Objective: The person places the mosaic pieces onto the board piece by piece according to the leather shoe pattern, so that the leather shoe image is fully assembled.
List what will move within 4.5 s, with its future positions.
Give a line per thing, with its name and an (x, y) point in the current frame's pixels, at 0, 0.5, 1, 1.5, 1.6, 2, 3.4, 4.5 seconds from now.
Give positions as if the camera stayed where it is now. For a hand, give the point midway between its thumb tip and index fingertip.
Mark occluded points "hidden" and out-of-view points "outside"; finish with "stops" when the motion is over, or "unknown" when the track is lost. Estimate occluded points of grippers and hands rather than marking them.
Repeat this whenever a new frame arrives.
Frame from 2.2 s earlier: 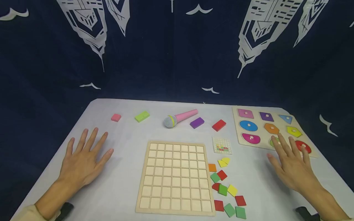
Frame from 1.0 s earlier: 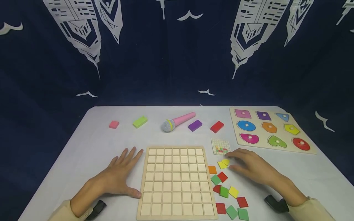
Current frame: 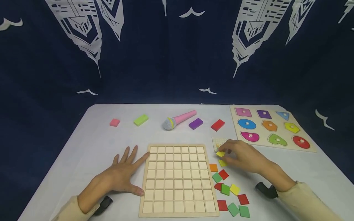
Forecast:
yellow quarter-circle tile: (220, 154) (182, 164) (160, 175) stops
yellow quarter-circle tile: (222, 163) (222, 163) (222, 163) (222, 163) (222, 163) hidden (221, 162) (181, 172)
right hand: (224, 157) (188, 165) (168, 175) (166, 176) (167, 177) (195, 167) (223, 163) (184, 174)

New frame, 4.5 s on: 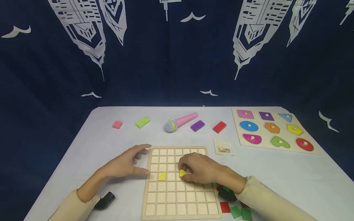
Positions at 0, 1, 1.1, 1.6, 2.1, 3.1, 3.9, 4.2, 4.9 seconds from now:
yellow square tile: (237, 193) (237, 193) (237, 193) (237, 193) (237, 193) (236, 191) (203, 174) (178, 179) (171, 186)
right hand: (185, 175) (183, 177) (182, 178) (184, 181) (205, 180) (239, 190) (208, 174) (184, 178) (177, 185)

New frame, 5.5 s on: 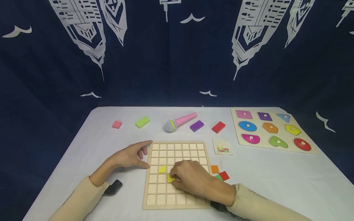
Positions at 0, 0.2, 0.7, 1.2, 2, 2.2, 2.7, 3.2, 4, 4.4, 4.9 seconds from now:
orange square tile: (215, 169) (215, 169) (215, 169) (215, 169) (215, 167) (212, 163) (183, 169) (164, 174) (161, 180) stops
right hand: (176, 181) (178, 179) (204, 168) (218, 167) (219, 166) (217, 162) (189, 165) (169, 171) (167, 180) (176, 184) (204, 182)

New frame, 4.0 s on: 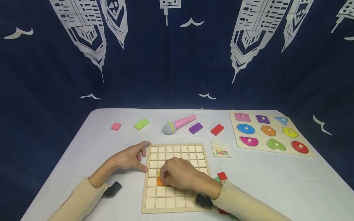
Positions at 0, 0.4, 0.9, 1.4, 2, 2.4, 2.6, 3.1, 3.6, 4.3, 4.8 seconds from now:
green square tile: (217, 179) (217, 179) (217, 179) (217, 179) (218, 181) (214, 179) (206, 178) (176, 182) (161, 192) stops
right hand: (166, 182) (175, 186) (203, 184) (218, 182) (219, 183) (216, 179) (208, 177) (182, 180) (166, 190) (166, 198) (183, 196)

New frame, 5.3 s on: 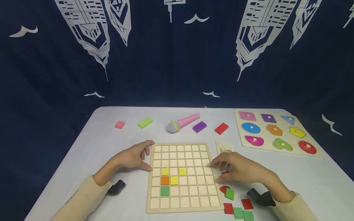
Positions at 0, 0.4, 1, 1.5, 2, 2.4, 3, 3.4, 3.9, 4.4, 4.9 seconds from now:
red square tile: (225, 174) (225, 174) (227, 176) (224, 174) (206, 176) (184, 183) (174, 191) stops
right hand: (218, 175) (228, 177) (227, 178) (224, 176) (208, 179) (187, 187) (178, 196) (179, 197) (195, 197) (226, 199) (249, 207)

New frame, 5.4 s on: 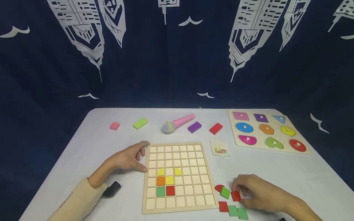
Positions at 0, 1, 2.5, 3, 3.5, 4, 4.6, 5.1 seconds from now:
red square tile: (236, 196) (196, 188) (180, 189) stops
lime green square tile: (225, 193) (225, 193) (225, 193) (225, 193) (225, 193) (225, 190) (211, 176) (197, 177)
right hand: (239, 200) (200, 190) (205, 190) (225, 188) (231, 193) (229, 193) (215, 179) (202, 178)

